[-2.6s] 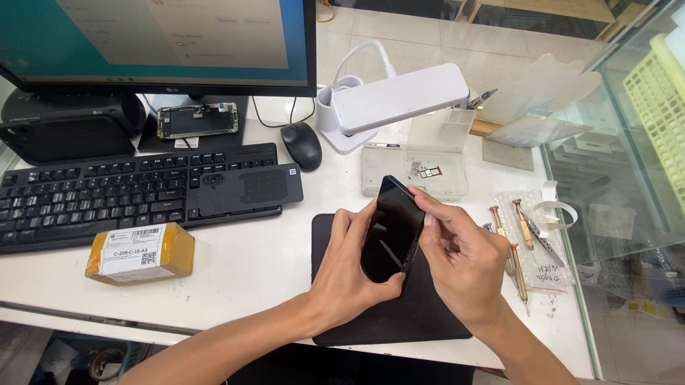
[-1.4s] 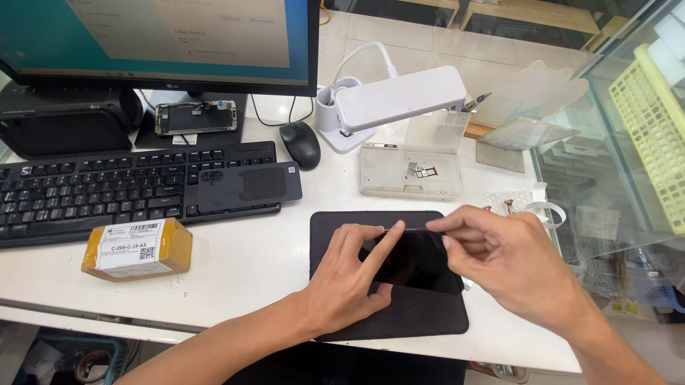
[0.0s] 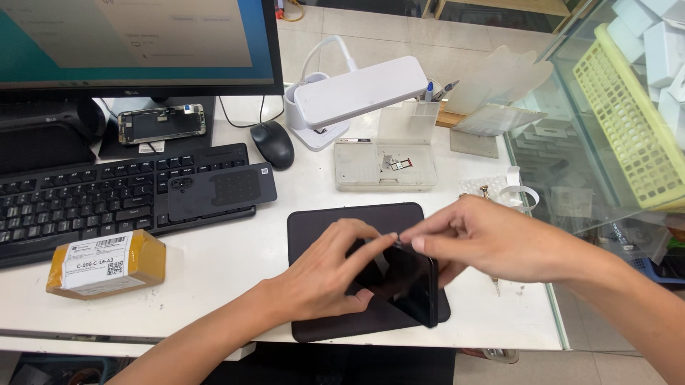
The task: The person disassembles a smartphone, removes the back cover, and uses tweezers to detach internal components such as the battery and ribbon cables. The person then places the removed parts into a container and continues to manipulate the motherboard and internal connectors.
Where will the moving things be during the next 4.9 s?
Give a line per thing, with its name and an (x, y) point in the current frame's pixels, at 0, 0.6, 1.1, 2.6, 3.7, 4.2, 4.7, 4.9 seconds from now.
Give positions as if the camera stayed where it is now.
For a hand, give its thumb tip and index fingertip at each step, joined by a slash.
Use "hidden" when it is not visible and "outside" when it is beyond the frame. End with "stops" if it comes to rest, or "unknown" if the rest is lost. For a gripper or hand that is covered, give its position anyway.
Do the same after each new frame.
smartphone body with battery and orange ribbon cable: (400, 280) (346, 275) (354, 285) (362, 277) (364, 276) stops
black plastic phone frame: (417, 262) (348, 267) (360, 281) (372, 248) (374, 244) (372, 239) (409, 198) (382, 191)
left hand: (365, 294)/(394, 235) (310, 291)/(371, 273) (334, 254)/(367, 281) (327, 264)/(323, 222) (374, 266)/(380, 255) (377, 266)/(383, 252) (352, 297)/(342, 246) (347, 304)/(336, 240)
right hand: (414, 242)/(402, 246) (404, 291)/(375, 217) (400, 297)/(371, 231) (403, 253)/(388, 234) (405, 251)/(392, 241) (404, 249)/(391, 245) (458, 192)/(431, 188) (435, 176)/(413, 178)

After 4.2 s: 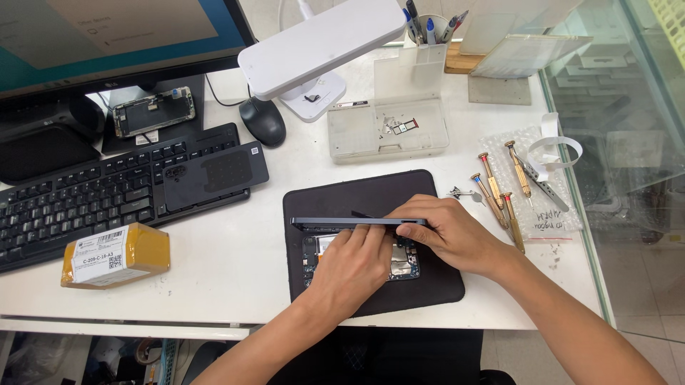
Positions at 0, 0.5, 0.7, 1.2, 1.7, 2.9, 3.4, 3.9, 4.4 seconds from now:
black plastic phone frame: (361, 222) (395, 175) (367, 169) (225, 165) (205, 170) stops
left hand: (372, 250)/(377, 235) (342, 286)/(326, 233) (339, 293)/(321, 227) (344, 297)/(335, 237) (349, 299)/(350, 236) stops
right hand: (395, 231)/(387, 226) (449, 163)/(425, 159) (422, 147)/(403, 150) (239, 133)/(245, 138) (259, 144)/(260, 120) (399, 272)/(398, 263) (399, 275)/(399, 266) (410, 284)/(408, 272) (403, 287)/(401, 277)

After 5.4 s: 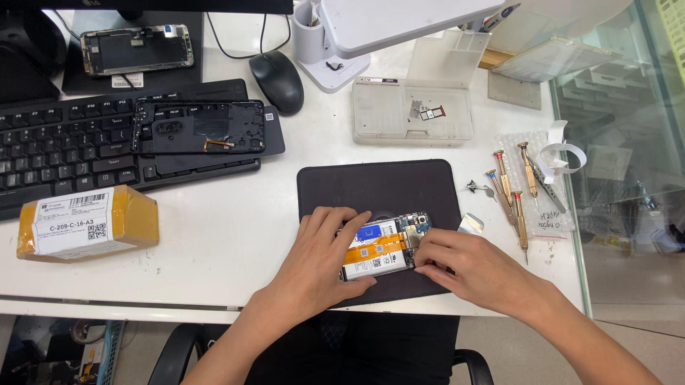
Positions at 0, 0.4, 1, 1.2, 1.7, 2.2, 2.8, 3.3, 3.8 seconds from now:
left hand: (370, 288)/(367, 218) (370, 288)/(365, 219) (369, 289)/(367, 220) (369, 289)/(366, 220) (368, 291)/(364, 221) (368, 290)/(363, 220) (367, 291)/(363, 221) (368, 292)/(365, 225) (373, 288)/(368, 252)
right hand: (418, 275)/(421, 267) (420, 288)/(422, 277) (407, 246)/(407, 237) (406, 242)/(406, 234) (408, 242)/(410, 235) (412, 247)/(410, 240) (407, 252)/(412, 250) (431, 247)/(427, 234) (445, 241)/(442, 227)

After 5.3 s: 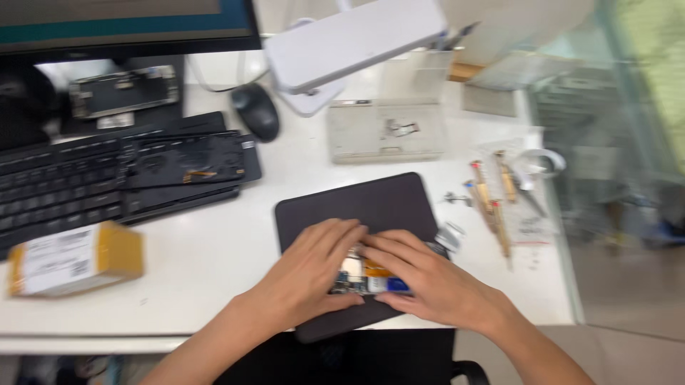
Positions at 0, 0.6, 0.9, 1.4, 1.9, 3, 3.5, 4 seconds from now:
smartphone body with battery and orange ribbon cable: (380, 269) (400, 260) (400, 257) (394, 247) (524, 279) stops
perforated metal tweezers: (527, 195) (527, 195) (527, 195) (518, 193) (545, 245) (407, 239) (488, 251) (583, 285)
left hand: (355, 300)/(360, 230) (362, 272)/(372, 225) (351, 255)/(363, 235) (342, 289)/(368, 220) (343, 287)/(358, 220) (345, 289)/(349, 227) (343, 288)/(356, 218) outside
right hand: (382, 302)/(364, 249) (492, 209)/(500, 188) (518, 195)/(529, 180) (513, 212)/(527, 195) (550, 262)/(548, 256) (415, 259)/(403, 237) (478, 263)/(486, 248) (570, 359)/(590, 349)

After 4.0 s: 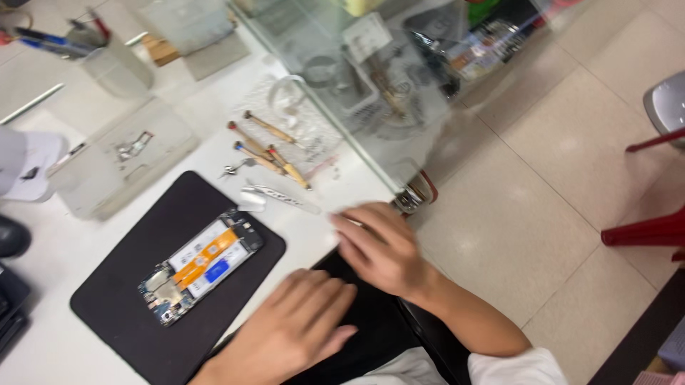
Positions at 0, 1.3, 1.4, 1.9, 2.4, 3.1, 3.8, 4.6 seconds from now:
left hand: (346, 330)/(342, 290) (438, 231)/(435, 221) (427, 230)/(423, 222) (410, 236)/(406, 231) (408, 236)/(404, 230) (412, 237)/(408, 231) (412, 235)/(408, 229) outside/(292, 359)
right hand: (347, 235)/(343, 220) (396, 177)/(399, 174) (402, 173)/(406, 169) (381, 191)/(385, 184) (386, 189)/(391, 180) (397, 189)/(398, 165) (395, 189)/(396, 189) (415, 179)/(426, 175)

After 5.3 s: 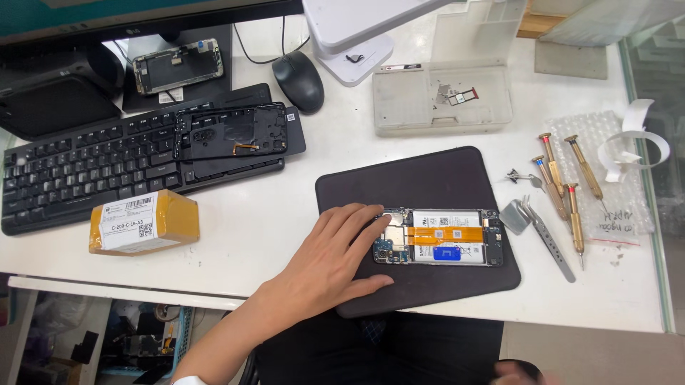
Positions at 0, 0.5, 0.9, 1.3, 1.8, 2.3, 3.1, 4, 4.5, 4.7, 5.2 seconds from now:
curved silver tweezers: hidden hidden (457, 292) (441, 286) (439, 286) (459, 256) (434, 219) (425, 212) stops
left hand: (389, 283)/(384, 216) (389, 269)/(389, 208) (386, 266)/(385, 205) (386, 267)/(387, 213) (385, 265)/(387, 208) (387, 270)/(380, 201) (387, 275)/(379, 203) stops
right hand: (552, 367)/(559, 366) (514, 348)/(516, 327) (465, 304)/(456, 281) (455, 300)/(446, 276) (454, 302)/(446, 279) (477, 272)/(464, 247) (448, 236)/(426, 212) (445, 230)/(423, 204) (451, 229)/(426, 204) stops

